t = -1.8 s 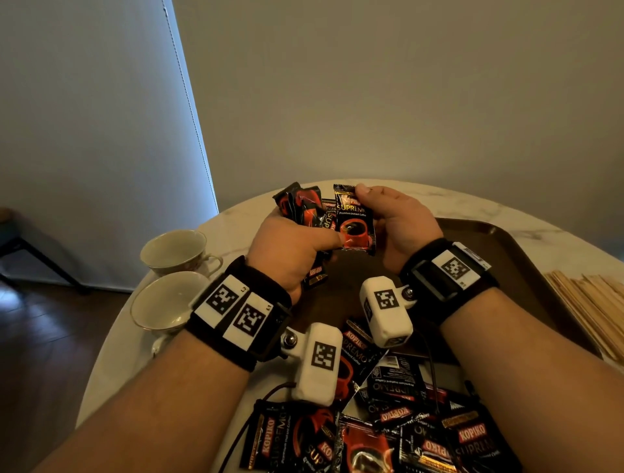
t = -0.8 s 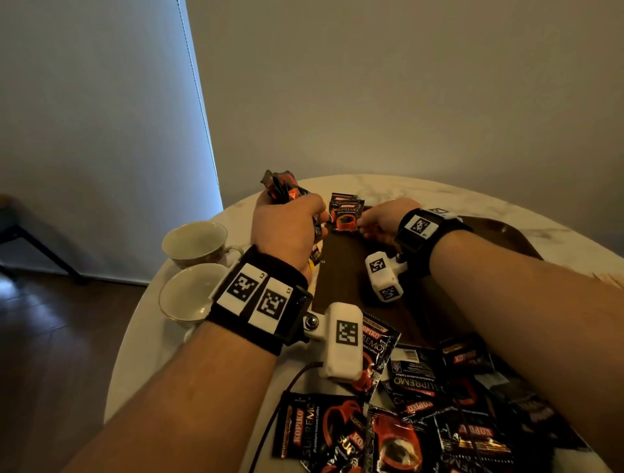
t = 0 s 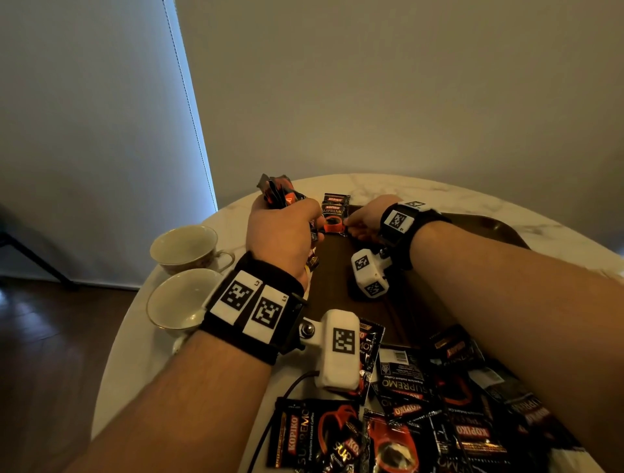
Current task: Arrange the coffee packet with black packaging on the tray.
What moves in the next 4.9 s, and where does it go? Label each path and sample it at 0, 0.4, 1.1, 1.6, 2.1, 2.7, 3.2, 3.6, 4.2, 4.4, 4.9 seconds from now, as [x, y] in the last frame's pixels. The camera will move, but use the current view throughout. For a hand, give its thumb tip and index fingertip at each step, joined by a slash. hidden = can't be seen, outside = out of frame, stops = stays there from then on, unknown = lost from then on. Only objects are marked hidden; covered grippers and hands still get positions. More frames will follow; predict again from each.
bunch of black coffee packets: [282, 196] [306, 206] [323, 211] [327, 210] [292, 201] [280, 195] [289, 198] [311, 210] [317, 228] [321, 222] [334, 219]
black coffee packet: hidden [338, 215] [369, 215] [383, 221] [358, 191] [339, 224] stops
black coffee packet: hidden hidden hidden hidden hidden hidden hidden hidden [344, 203] [351, 203] [373, 212]
left hand: [314, 208]/[301, 196] [321, 209]/[314, 201] [355, 221]/[351, 221] [359, 218]/[352, 223] [322, 199]/[309, 203] [309, 199]/[301, 199] [316, 203]/[309, 200] [325, 213]/[319, 206] [332, 201]/[331, 209] [350, 228]/[343, 224] [364, 235]/[357, 228]
right hand: [346, 224]/[349, 227] [355, 208]/[360, 217] [367, 194]/[363, 199] [380, 185]/[371, 185] [364, 205]/[361, 202] [352, 229]/[354, 227] [346, 230]/[350, 234] [349, 212]/[355, 222] [365, 220]/[360, 213] [377, 200]/[371, 194] [388, 183]/[378, 195]

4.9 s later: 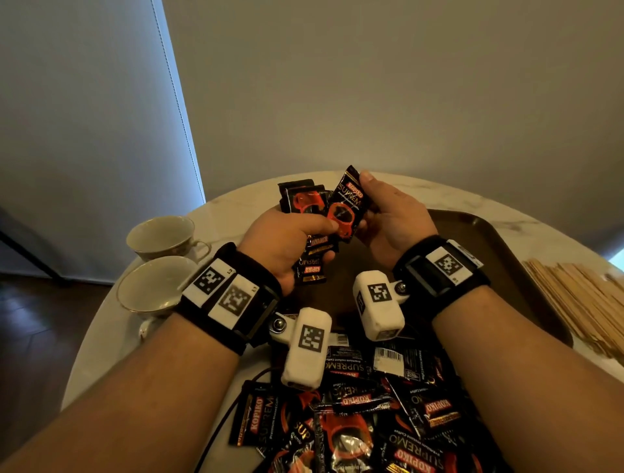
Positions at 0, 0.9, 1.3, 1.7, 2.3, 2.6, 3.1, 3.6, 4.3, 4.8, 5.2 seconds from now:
bunch of black coffee packets: [308, 210] [268, 197] [261, 193] [262, 191] [265, 193] [297, 207] [286, 202] [291, 202] [296, 205] [274, 203] [267, 191]
black coffee packet: [347, 204] [333, 205] [315, 227] [309, 229] [311, 229] [311, 229] [311, 229] [311, 229] [311, 229] [311, 229] hidden
black coffee packet: hidden hidden hidden hidden hidden hidden [329, 210] [335, 211] [344, 203] [336, 209] [314, 235]
left hand: [336, 225]/[330, 219] [286, 206]/[281, 195] [281, 202]/[278, 194] [281, 204]/[280, 195] [286, 206]/[282, 198] [317, 208]/[310, 208] [320, 215]/[315, 211] [330, 204]/[322, 207] [334, 219]/[323, 205] [277, 210]/[268, 190] [268, 197]/[258, 181]
right hand: [361, 176]/[352, 187] [344, 218]/[345, 209] [330, 231]/[334, 232] [329, 226]/[331, 232] [340, 226]/[337, 216] [327, 200]/[327, 210] [354, 209]/[347, 204] [352, 198]/[347, 203] [368, 189]/[362, 192] [347, 218]/[350, 210] [328, 234]/[330, 236]

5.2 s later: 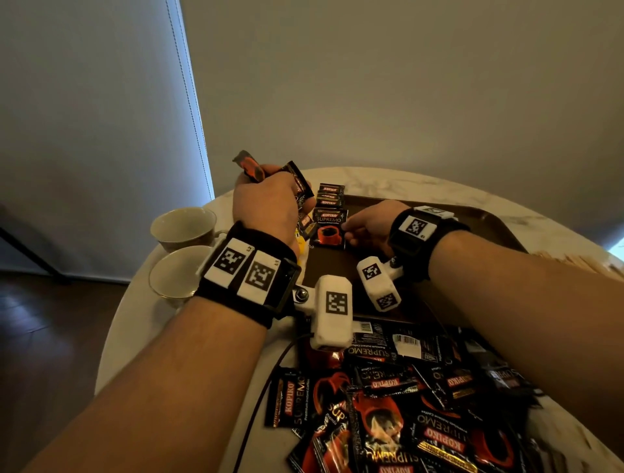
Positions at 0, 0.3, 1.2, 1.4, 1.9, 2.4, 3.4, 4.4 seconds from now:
bunch of black coffee packets: [291, 182] [295, 185] [328, 223] [332, 222] [335, 215] [328, 218] [265, 173] [321, 205]
black coffee packet: hidden hidden [355, 201] [366, 195] [371, 193] [372, 197] [330, 237] hidden
left hand: [291, 189]/[283, 172] [297, 191]/[288, 176] [357, 193]/[348, 199] [360, 197]/[349, 201] [361, 175]/[359, 189] [356, 193]/[346, 193] [295, 198]/[287, 174] [345, 203]/[325, 193]
right hand: [343, 227]/[345, 229] [339, 228]/[344, 231] [377, 200]/[371, 200] [390, 188]/[377, 192] [390, 182]/[372, 190] [396, 182]/[395, 181] [344, 228]/[346, 224] [357, 199]/[354, 206]

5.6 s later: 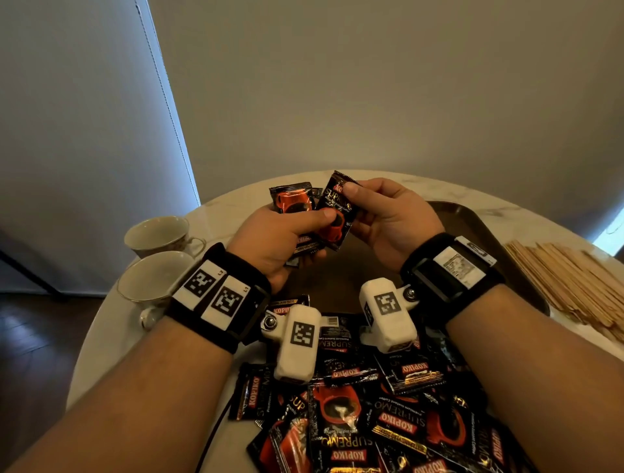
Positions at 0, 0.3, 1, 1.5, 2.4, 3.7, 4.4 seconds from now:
bunch of black coffee packets: [297, 207] [280, 200] [247, 193] [246, 190] [269, 195] [282, 231] hidden
black coffee packet: [337, 210] [322, 199] [302, 243] [296, 246] [297, 253] [297, 253] hidden
black coffee packet: hidden hidden hidden hidden [297, 207] [316, 205] [299, 258]
left hand: [331, 216]/[322, 208] [317, 201]/[308, 202] [249, 180]/[251, 177] [250, 178]/[243, 176] [292, 198]/[277, 182] [301, 216]/[295, 199] [254, 188]/[244, 177]
right hand: [347, 190]/[352, 190] [343, 193]/[338, 189] [322, 245]/[323, 242] [314, 245]/[316, 248] [314, 197]/[311, 216] [332, 213]/[334, 205] [322, 259]/[319, 260]

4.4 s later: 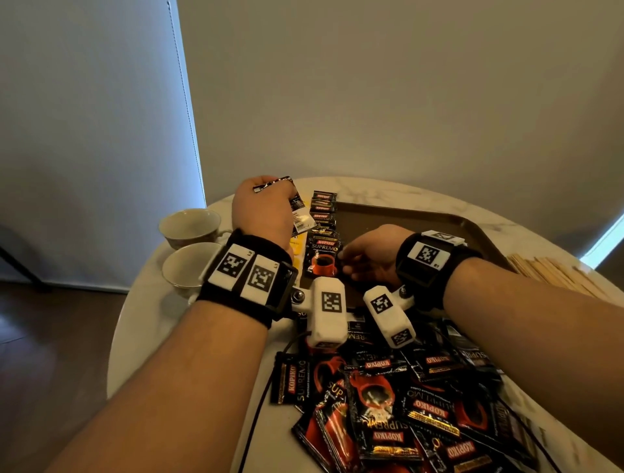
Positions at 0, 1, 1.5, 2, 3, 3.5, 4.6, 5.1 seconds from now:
black coffee packet: [293, 205] [345, 211] [351, 206] [349, 210] [319, 263] [319, 264] [324, 272] [324, 272]
handful of black coffee packets: hidden hidden hidden hidden hidden hidden [350, 433] [340, 425]
left hand: [290, 188]/[280, 176] [334, 199]/[337, 204] [333, 199]/[324, 175] [336, 211]/[339, 194] [286, 182]/[285, 162] [284, 189]/[288, 156] [333, 471]/[313, 371] outside/[320, 367]
right hand: [344, 259]/[341, 261] [364, 219]/[359, 206] [355, 233]/[345, 222] [360, 209]/[355, 213] [339, 266]/[338, 265] [335, 255]/[341, 255] outside/[335, 391] outside/[334, 382]

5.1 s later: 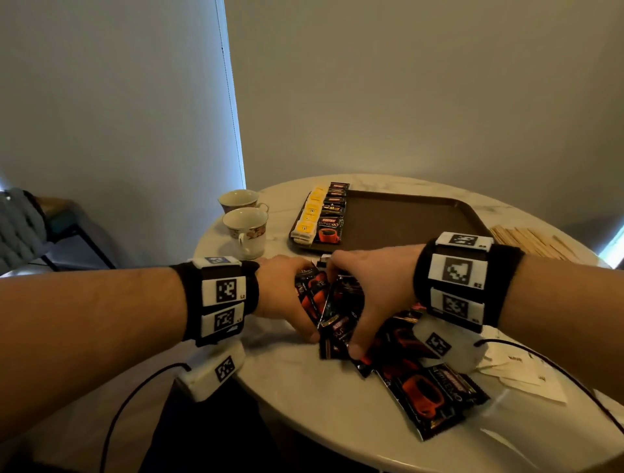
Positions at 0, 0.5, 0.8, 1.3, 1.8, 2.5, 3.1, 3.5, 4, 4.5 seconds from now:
handful of black coffee packets: [329, 302] [316, 294] [311, 285] [316, 268] [342, 220] [361, 181] [351, 178] [343, 183] [336, 183] [331, 181]
left hand: [322, 344]/[322, 283] [303, 327]/[303, 259] [311, 333]/[310, 273] [317, 275]/[316, 262] [316, 205]/[319, 198] [342, 176]/[353, 171] [353, 177]/[362, 180] [350, 183]/[358, 182] [338, 191]/[339, 182] [348, 195]/[347, 181]
right hand: [351, 350]/[327, 281] [325, 305]/[315, 275] [314, 312]/[302, 272] [312, 304]/[304, 255] [342, 231]/[342, 205] [366, 181]/[367, 164] [351, 168]/[363, 167] [357, 176]/[356, 182] [368, 180]/[386, 181] [359, 189]/[365, 163]

